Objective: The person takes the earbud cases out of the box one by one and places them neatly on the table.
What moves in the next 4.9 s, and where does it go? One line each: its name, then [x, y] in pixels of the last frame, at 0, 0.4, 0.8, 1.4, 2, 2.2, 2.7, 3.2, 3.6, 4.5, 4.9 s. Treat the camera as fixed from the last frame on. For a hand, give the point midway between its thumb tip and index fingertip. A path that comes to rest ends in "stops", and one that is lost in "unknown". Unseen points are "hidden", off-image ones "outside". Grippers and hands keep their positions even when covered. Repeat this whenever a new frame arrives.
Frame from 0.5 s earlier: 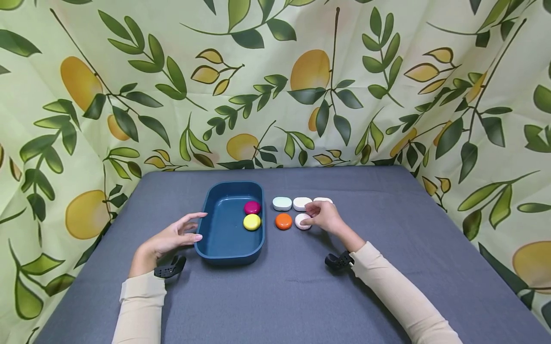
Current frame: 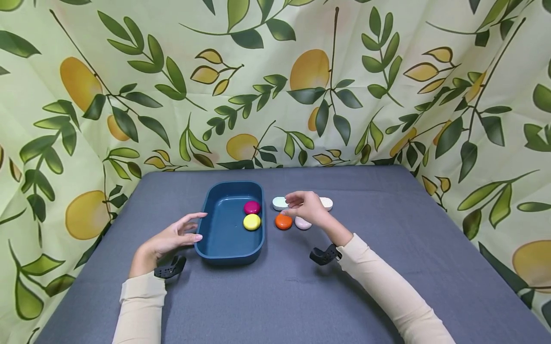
round magenta earbud case: [252, 207] [252, 207] [252, 207] [243, 210] [234, 212] [234, 211] [235, 211] [233, 211] [229, 203] [254, 203] [281, 209]
right hand: [286, 207] [261, 202] [240, 198] [238, 206] [235, 204] [234, 208] [235, 209] [233, 209] [229, 202] [256, 203] [283, 210]

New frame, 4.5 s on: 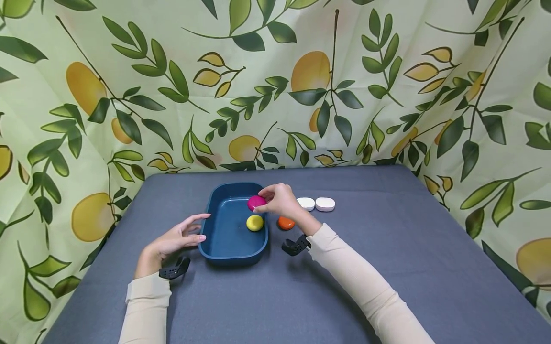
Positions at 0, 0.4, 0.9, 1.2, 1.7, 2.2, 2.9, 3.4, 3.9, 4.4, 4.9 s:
round magenta earbud case: [257, 204] [283, 209] [308, 215] [317, 216] [326, 221] stops
right hand: [258, 204] [285, 210] [311, 215] [321, 217] [330, 221] [330, 222] [320, 211] [287, 214] [255, 217] [246, 222] [252, 226]

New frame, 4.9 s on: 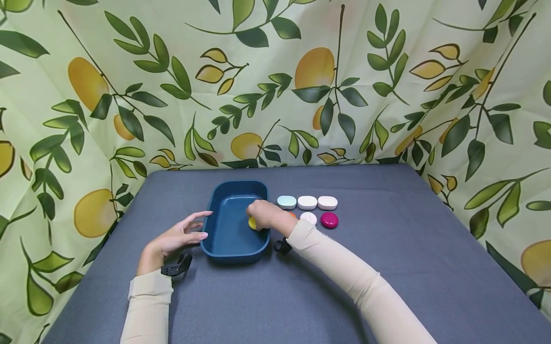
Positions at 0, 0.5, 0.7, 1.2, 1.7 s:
round yellow earbud case: [253, 222] [251, 214] [256, 211] [278, 218] [290, 232]
right hand: [254, 224] [251, 216] [255, 212] [279, 220] [290, 234]

